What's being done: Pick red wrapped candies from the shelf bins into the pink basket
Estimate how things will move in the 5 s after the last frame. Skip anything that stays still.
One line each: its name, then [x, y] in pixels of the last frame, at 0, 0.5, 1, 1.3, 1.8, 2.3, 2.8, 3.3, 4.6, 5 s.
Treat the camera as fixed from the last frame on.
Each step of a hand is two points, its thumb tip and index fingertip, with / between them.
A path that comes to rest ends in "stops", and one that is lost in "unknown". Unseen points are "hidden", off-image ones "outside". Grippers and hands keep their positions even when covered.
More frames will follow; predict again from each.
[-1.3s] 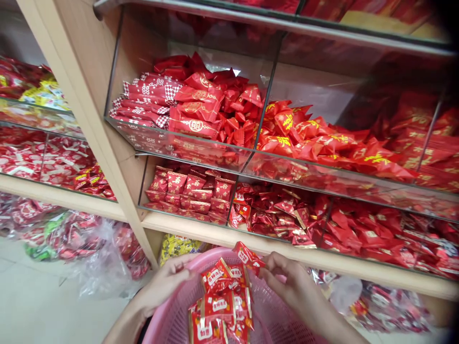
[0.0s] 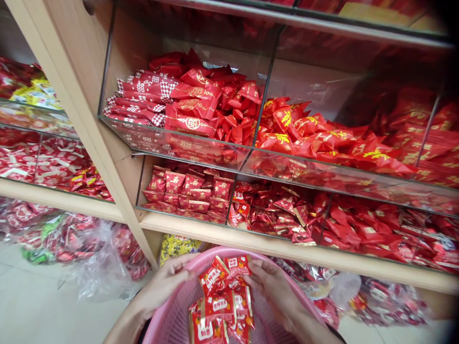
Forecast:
pink plastic basket: [237, 311] [237, 313] [237, 313] [238, 312] [238, 313] [239, 301] [239, 290] [239, 298] [239, 311] [237, 309]
red candy packet with white label: [237, 266] [251, 284] [232, 297] stops
red candy packet with white label: hidden hidden hidden hidden hidden hidden hidden hidden [249, 279] [233, 267]
right hand: [250, 262]/[249, 267] [265, 278]/[265, 282] [244, 287]/[248, 292] [243, 285]/[247, 292] [238, 307]/[249, 290] [240, 302]/[249, 280] [248, 190]/[236, 181] [259, 188]/[247, 179] [255, 267]/[255, 273] [238, 258]/[244, 257]

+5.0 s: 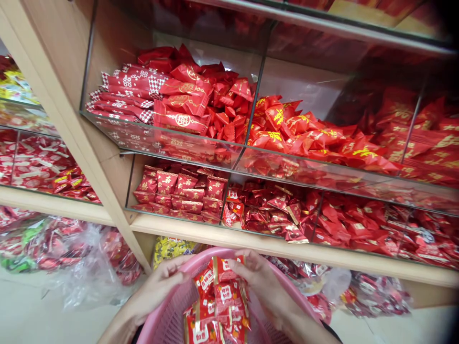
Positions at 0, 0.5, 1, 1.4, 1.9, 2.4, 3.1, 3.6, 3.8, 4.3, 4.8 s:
pink plastic basket: [232, 311] [232, 310] [235, 306] [234, 301] [236, 294] [234, 317] [232, 329] [228, 329] stops
red candy packet with white label: hidden hidden hidden hidden [240, 183] [275, 252] [260, 303] [204, 310] [194, 308] [193, 307] hidden
right hand: [233, 259]/[238, 257] [224, 269]/[231, 256] [232, 271]/[233, 258] [236, 204]/[236, 194] [244, 188]/[241, 184] [287, 255]/[281, 259] [270, 290]/[257, 280] [212, 320]/[197, 304] [201, 299]/[189, 297] [194, 300]/[190, 301] [190, 310]/[181, 299]

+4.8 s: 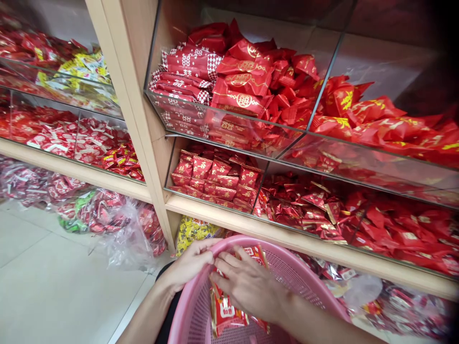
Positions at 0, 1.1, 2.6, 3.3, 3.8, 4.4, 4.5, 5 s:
pink plastic basket: [257, 306] [257, 294] [264, 303] [258, 300] [258, 301] [261, 292] [260, 291] [262, 288]
red candy packet with white label: hidden hidden [265, 252] [233, 255] stops
left hand: [217, 258]/[231, 241] [213, 260]/[228, 239] [217, 259]/[230, 242] [211, 254]/[225, 240] [212, 255]/[228, 239] [211, 255]/[226, 240] [210, 254]/[224, 240] [210, 253]/[221, 240]
right hand: [221, 285]/[213, 274] [231, 278]/[225, 266] [287, 243]/[286, 252] [248, 237]/[248, 245] [235, 269]/[236, 255] [267, 216]/[265, 220] [268, 207]/[267, 210] [261, 203]/[259, 184]

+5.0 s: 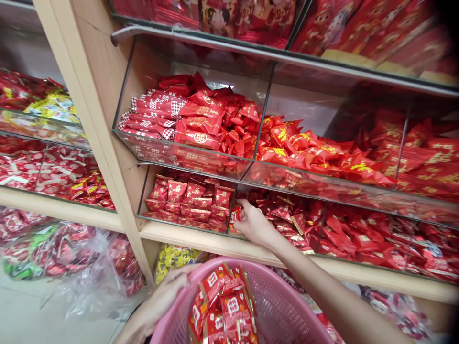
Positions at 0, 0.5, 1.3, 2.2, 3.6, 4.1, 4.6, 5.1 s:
pink plastic basket: [242, 315] [243, 324] [241, 337] [241, 339] [243, 331] [246, 321] [244, 317] [244, 317]
red candy packet with white label: [236, 218] [258, 241] [264, 278] [243, 306] [216, 320] stops
right hand: [237, 222]/[234, 203] [265, 244]/[264, 225] [275, 273]/[262, 262] [251, 322]/[240, 291] [234, 315]/[220, 306] outside/[224, 309] [238, 209]/[242, 215] [268, 203]/[266, 209]

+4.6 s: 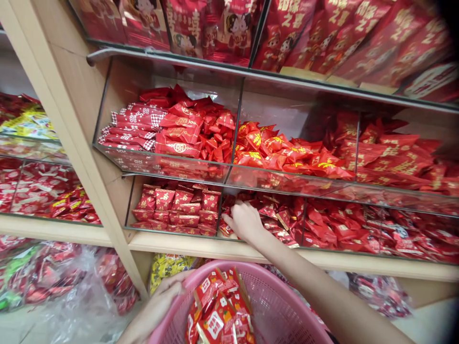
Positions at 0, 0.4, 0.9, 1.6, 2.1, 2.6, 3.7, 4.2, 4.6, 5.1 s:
pink plastic basket: [238, 318] [238, 318] [244, 326] [245, 335] [241, 337] [240, 324] [233, 297] [224, 289] [229, 292] [232, 295]
red candy packet with white label: hidden [243, 210] [278, 263] [281, 312] [270, 311] [270, 325] stops
left hand: [181, 289]/[193, 271] [182, 289]/[194, 271] [187, 286]/[198, 270] [190, 284]/[198, 269] [192, 285]/[201, 269] [188, 285]/[196, 270] [187, 291]/[199, 274] [183, 295]/[199, 276] [186, 289]/[199, 272] [186, 287]/[195, 272]
right hand: [226, 212]/[231, 217] [252, 204]/[251, 209] [266, 248]/[266, 257] [266, 297]/[267, 307] [268, 321]/[258, 293] [265, 294]/[266, 291] [243, 183]/[241, 177] [268, 187]/[262, 190] [273, 186]/[267, 189] [264, 187]/[261, 183]

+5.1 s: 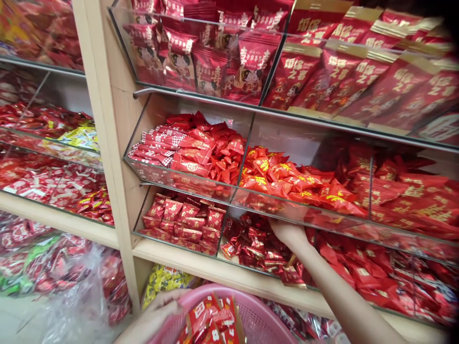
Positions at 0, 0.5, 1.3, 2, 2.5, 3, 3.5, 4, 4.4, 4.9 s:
pink plastic basket: [226, 328] [223, 332] [224, 337] outside outside outside outside outside outside outside
red candy packet with white label: [229, 249] [229, 249] [225, 249] [244, 230] outside outside outside outside outside outside
left hand: [179, 306]/[190, 292] [179, 306]/[190, 291] [180, 304]/[190, 292] [184, 304]/[194, 289] [187, 305]/[197, 290] [188, 305]/[197, 290] [188, 303]/[196, 290] [187, 302]/[197, 289] [187, 302]/[193, 288] [192, 303]/[199, 291]
right hand: [272, 211]/[270, 206] [256, 216]/[243, 209] [224, 255]/[223, 253] [251, 231]/[246, 223] outside/[281, 341] outside outside outside [292, 325]/[287, 330] [307, 258]/[297, 257]

